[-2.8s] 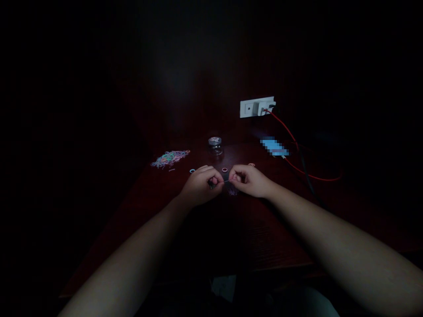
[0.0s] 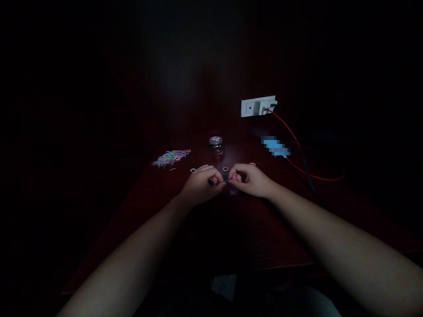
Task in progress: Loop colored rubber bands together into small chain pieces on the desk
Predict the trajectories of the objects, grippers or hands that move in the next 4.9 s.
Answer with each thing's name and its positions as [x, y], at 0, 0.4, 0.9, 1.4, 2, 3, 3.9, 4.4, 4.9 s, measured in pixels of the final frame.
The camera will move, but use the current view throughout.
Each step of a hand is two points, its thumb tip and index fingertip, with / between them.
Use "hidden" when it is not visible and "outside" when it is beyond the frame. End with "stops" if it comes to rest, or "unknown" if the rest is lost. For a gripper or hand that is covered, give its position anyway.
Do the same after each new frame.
small lilac rubber band: [172, 169] [172, 169] [172, 169] [172, 169] [172, 169] [172, 169] [172, 169] [172, 169] [181, 167]
left hand: [224, 183]/[220, 183] [225, 183]/[220, 184] [224, 183]/[220, 183] [225, 183]/[220, 183] [224, 182]/[225, 182] [224, 181]/[221, 181] [224, 186]/[224, 187] [223, 185]/[223, 187] [185, 170]/[184, 167]
right hand: [230, 182]/[231, 181] [230, 181]/[231, 181] [230, 182]/[230, 180] [230, 180]/[230, 182] [230, 180]/[231, 182] [231, 180]/[231, 182] [234, 180]/[232, 183] [236, 183]/[233, 185] [242, 172]/[235, 173]

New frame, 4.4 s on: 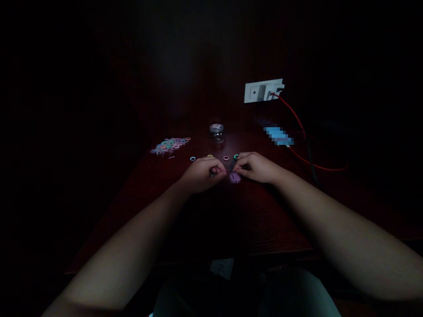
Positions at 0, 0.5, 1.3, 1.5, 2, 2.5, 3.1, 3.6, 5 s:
small lilac rubber band: [171, 158] [180, 155] [194, 150] [223, 161] [228, 163] stops
left hand: [224, 173]/[224, 175] [185, 158]/[183, 155] [193, 151]/[193, 153] [218, 162]/[218, 162] [226, 168]/[225, 167] [225, 169]/[223, 166] stops
right hand: [237, 171]/[233, 173] [243, 161]/[236, 162] [236, 163]/[233, 162] [232, 166]/[228, 163] [230, 165]/[227, 166] [231, 165]/[231, 167] stops

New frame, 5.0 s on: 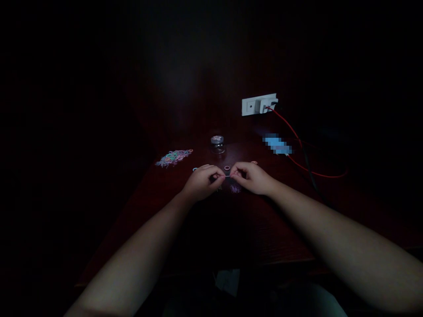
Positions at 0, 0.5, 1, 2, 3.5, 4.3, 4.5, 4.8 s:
small pink rubber band: hidden hidden hidden hidden hidden [179, 163] [190, 159] [216, 167]
left hand: [224, 178]/[224, 179] [225, 180]/[225, 182] [225, 183]/[226, 184] [227, 186]/[229, 187] [188, 168]/[180, 165] [182, 164]/[179, 163] [188, 160]/[187, 159] [211, 167]/[210, 165]
right hand: [232, 178]/[232, 179] [233, 177]/[232, 178] [236, 176]/[235, 179] [237, 178]/[233, 180] [235, 172]/[234, 172] [241, 161]/[238, 165] [243, 161]/[239, 164] [241, 164]/[237, 166]

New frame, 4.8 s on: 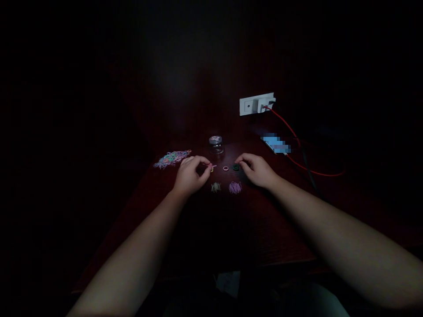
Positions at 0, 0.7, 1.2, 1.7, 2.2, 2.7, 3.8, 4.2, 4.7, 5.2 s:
small pink rubber band: [214, 166] [227, 172] stops
left hand: [210, 166]/[208, 164] [224, 173]/[223, 171] [224, 173]/[223, 172] [224, 174]/[223, 172] [224, 175]/[226, 173] [223, 173]/[223, 173] [222, 177]/[222, 178] stops
right hand: [240, 163]/[236, 165] [231, 174]/[228, 172] [230, 178]/[228, 175] [232, 175]/[230, 176] [232, 175]/[231, 176] [233, 175]/[231, 175] [229, 179]/[228, 177] [231, 175]/[229, 176] stops

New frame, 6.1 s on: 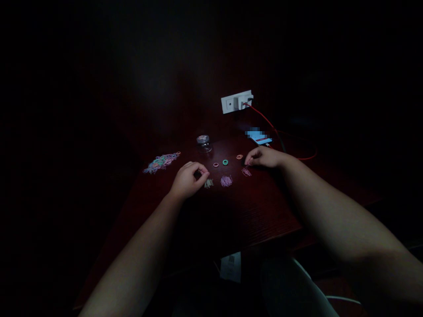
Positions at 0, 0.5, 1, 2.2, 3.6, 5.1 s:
left hand: [207, 172]/[206, 174] [206, 172]/[204, 174] [206, 172]/[205, 174] [205, 171]/[204, 173] [171, 173]/[169, 168] [172, 167]/[167, 166]
right hand: [249, 166]/[246, 165] [248, 168]/[245, 168] [247, 169]/[247, 168] [241, 171]/[249, 170] [238, 159]/[246, 165] [238, 156]/[244, 164]

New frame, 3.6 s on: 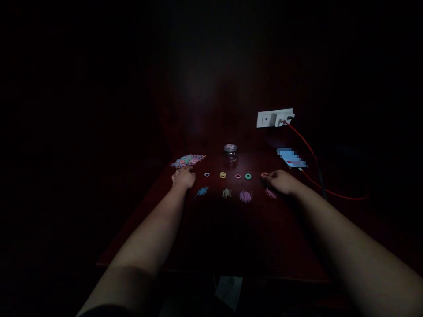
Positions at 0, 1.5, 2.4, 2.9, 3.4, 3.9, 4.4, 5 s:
small pinkish-purple rubber band: hidden [194, 167] [242, 180] [243, 183] stops
left hand: [193, 173]/[193, 168] [196, 168]/[192, 166] [244, 182]/[241, 176] [240, 184]/[234, 181] stops
right hand: [263, 177]/[271, 186] [263, 174]/[267, 184] [244, 182]/[242, 180] [243, 185]/[243, 185] stops

